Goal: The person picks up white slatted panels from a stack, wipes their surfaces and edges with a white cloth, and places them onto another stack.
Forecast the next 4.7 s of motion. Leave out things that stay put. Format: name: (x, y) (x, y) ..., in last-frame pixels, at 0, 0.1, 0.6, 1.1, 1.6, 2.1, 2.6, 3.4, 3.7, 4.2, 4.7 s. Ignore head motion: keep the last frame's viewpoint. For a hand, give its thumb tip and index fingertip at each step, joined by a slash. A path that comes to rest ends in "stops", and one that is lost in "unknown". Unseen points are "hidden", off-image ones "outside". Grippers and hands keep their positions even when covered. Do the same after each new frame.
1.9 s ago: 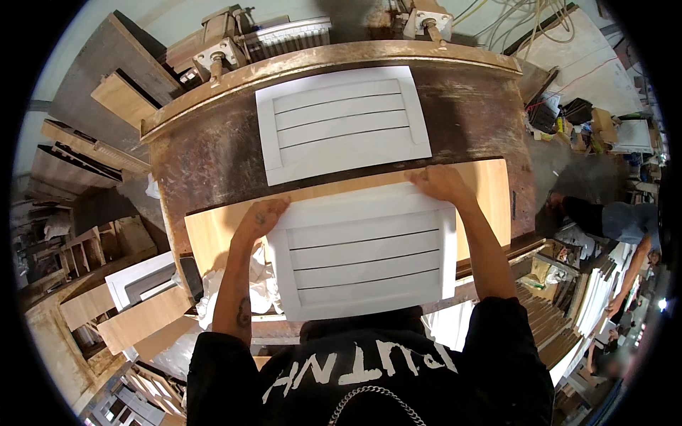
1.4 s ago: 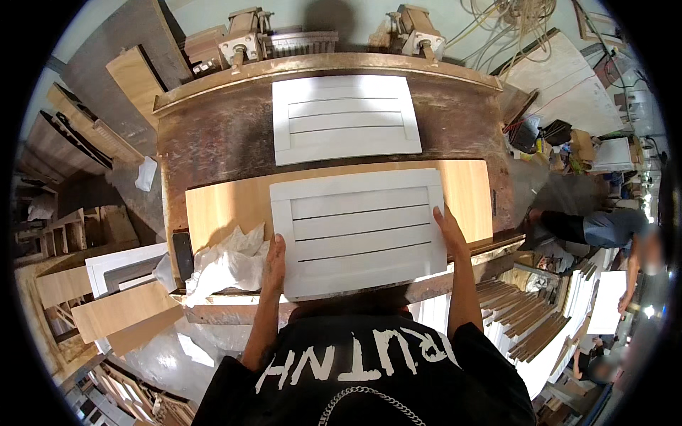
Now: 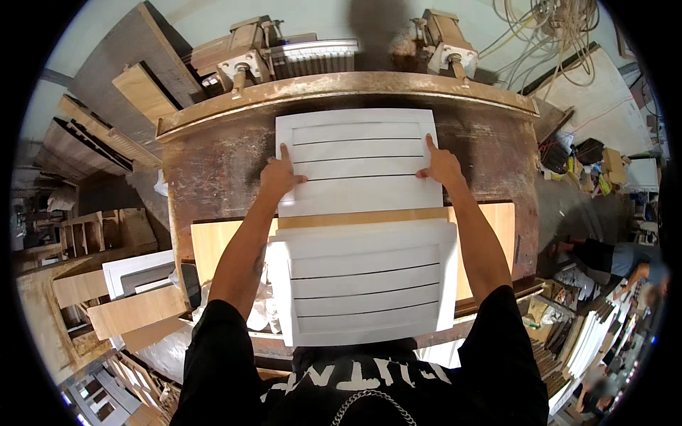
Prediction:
white slatted panel: (359, 160) (358, 160) (359, 160) (360, 160) (359, 159) (359, 159) (359, 159) (166, 251) (126, 370) (157, 415) outside
left hand: (305, 183)/(279, 145) (309, 186)/(280, 146) (315, 188)/(278, 146) (317, 187)/(281, 146) (316, 186)/(280, 145) (316, 185)/(280, 144) (320, 182)/(283, 149) (90, 344)/(90, 326) outside/(107, 417) outside outside
right hand: (418, 179)/(429, 136) (417, 179)/(429, 136) (417, 179)/(432, 136) (418, 180)/(432, 136) (417, 179)/(432, 135) (417, 178)/(432, 135) (416, 177)/(440, 139) (437, 167)/(421, 142) (467, 266)/(410, 198) (459, 298)/(456, 244) unknown

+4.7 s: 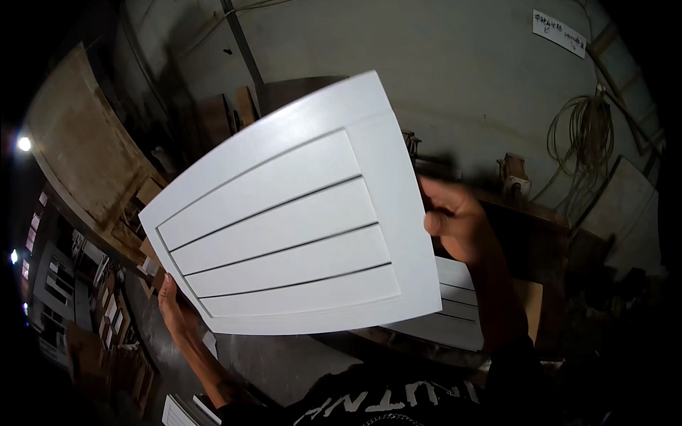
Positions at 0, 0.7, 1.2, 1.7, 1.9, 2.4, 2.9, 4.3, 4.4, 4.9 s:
white slatted panel: (293, 224) (348, 225) (464, 182) (482, 148) (434, 140) (395, 153) (415, 117) (430, 123) (433, 129) (449, 125)
white cloth: hidden hidden (314, 277) (312, 261) (309, 299) (324, 303) (367, 304) (373, 297) (369, 292) (377, 298)
left hand: (168, 275)/(179, 267) (217, 226)/(236, 220) (347, 285)/(328, 285) (255, 269)/(268, 252) (277, 285)/(277, 261) (316, 314)/(302, 293) (366, 305)/(348, 273) (379, 284)/(367, 255) (364, 278)/(349, 251) (377, 296)/(359, 250)
right hand: (425, 222)/(394, 184) (464, 208)/(430, 193) (559, 244)/(545, 228) (551, 235)/(543, 215) (471, 222)/(511, 202) (417, 270)/(446, 234) (424, 266)/(482, 247) (430, 253)/(485, 239) (425, 261)/(480, 249) (436, 257)/(492, 247)

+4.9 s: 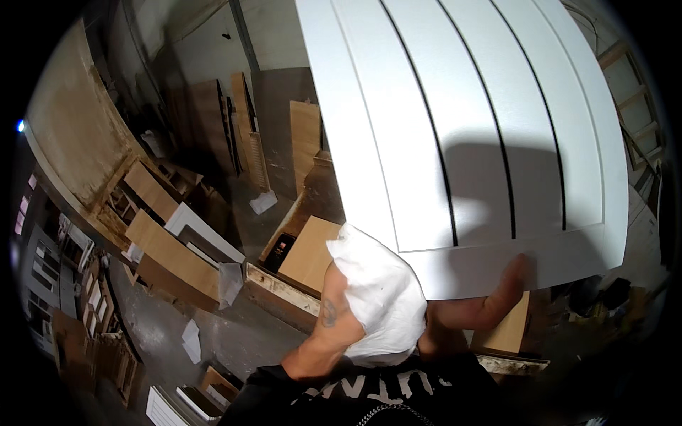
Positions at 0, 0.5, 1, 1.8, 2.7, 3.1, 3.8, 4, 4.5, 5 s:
white slatted panel: (477, 128) (444, 125) (405, 128) (432, 174) (364, 168) (361, 160) (350, 185) (339, 172) (363, 168) (429, 267)
white cloth: (380, 293) (336, 270) (320, 257) stops
left hand: (387, 292)/(371, 244) (276, 192)/(282, 198) (292, 187)/(306, 176) (274, 212)/(263, 211) (208, 125)/(238, 108) (188, 142)/(222, 121) (193, 196)/(201, 178) (199, 191)/(215, 176) (193, 175)/(208, 171) (327, 225)/(340, 221)
right hand: (453, 255)/(510, 248) (506, 234)/(531, 203) (529, 228)/(538, 214) (542, 226)/(551, 215) (523, 175)/(540, 148) (512, 166)/(511, 154) (486, 175)/(481, 147) (484, 154)/(486, 128) (494, 151)/(471, 172) (511, 294)/(512, 275)

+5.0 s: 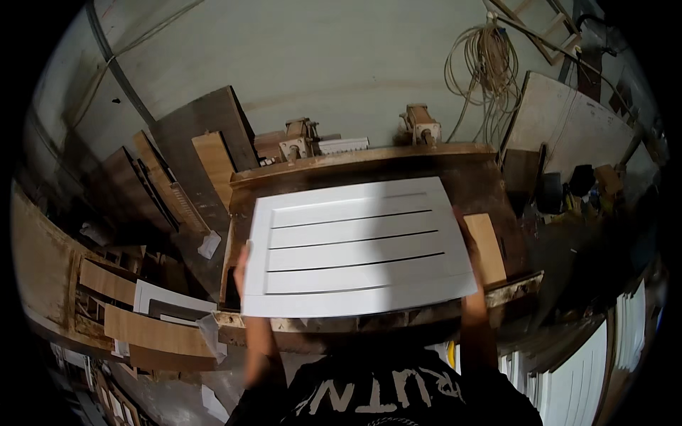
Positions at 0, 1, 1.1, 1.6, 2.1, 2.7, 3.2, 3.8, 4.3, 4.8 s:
white slatted panel: (357, 245) (385, 253) (386, 257) (375, 270) (372, 279) stops
white slatted panel: (575, 381) (575, 381) (575, 381) (575, 381) (575, 381) (582, 370) (383, 215) (325, 166) (361, 208) (364, 205)
left hand: (244, 250)/(256, 241) (293, 257)/(300, 259) (310, 256)/(315, 251) (319, 265)/(307, 257) (556, 334)/(548, 332) (554, 319)/(559, 307) (241, 208)/(250, 202) (200, 198)/(220, 198) (299, 193)/(306, 204) (322, 203)/(306, 196)
right hand: (458, 231)/(451, 213) (467, 239)/(458, 236) (468, 240)/(463, 235) (433, 267)/(444, 257) unknown

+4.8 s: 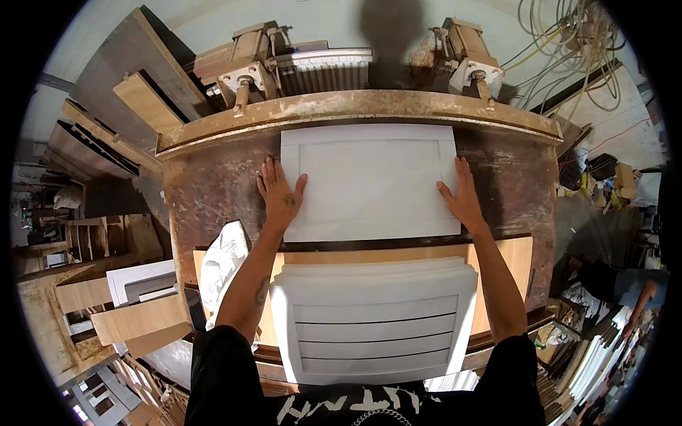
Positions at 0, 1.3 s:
right hand: (443, 184)/(457, 160) (446, 195)/(453, 173)

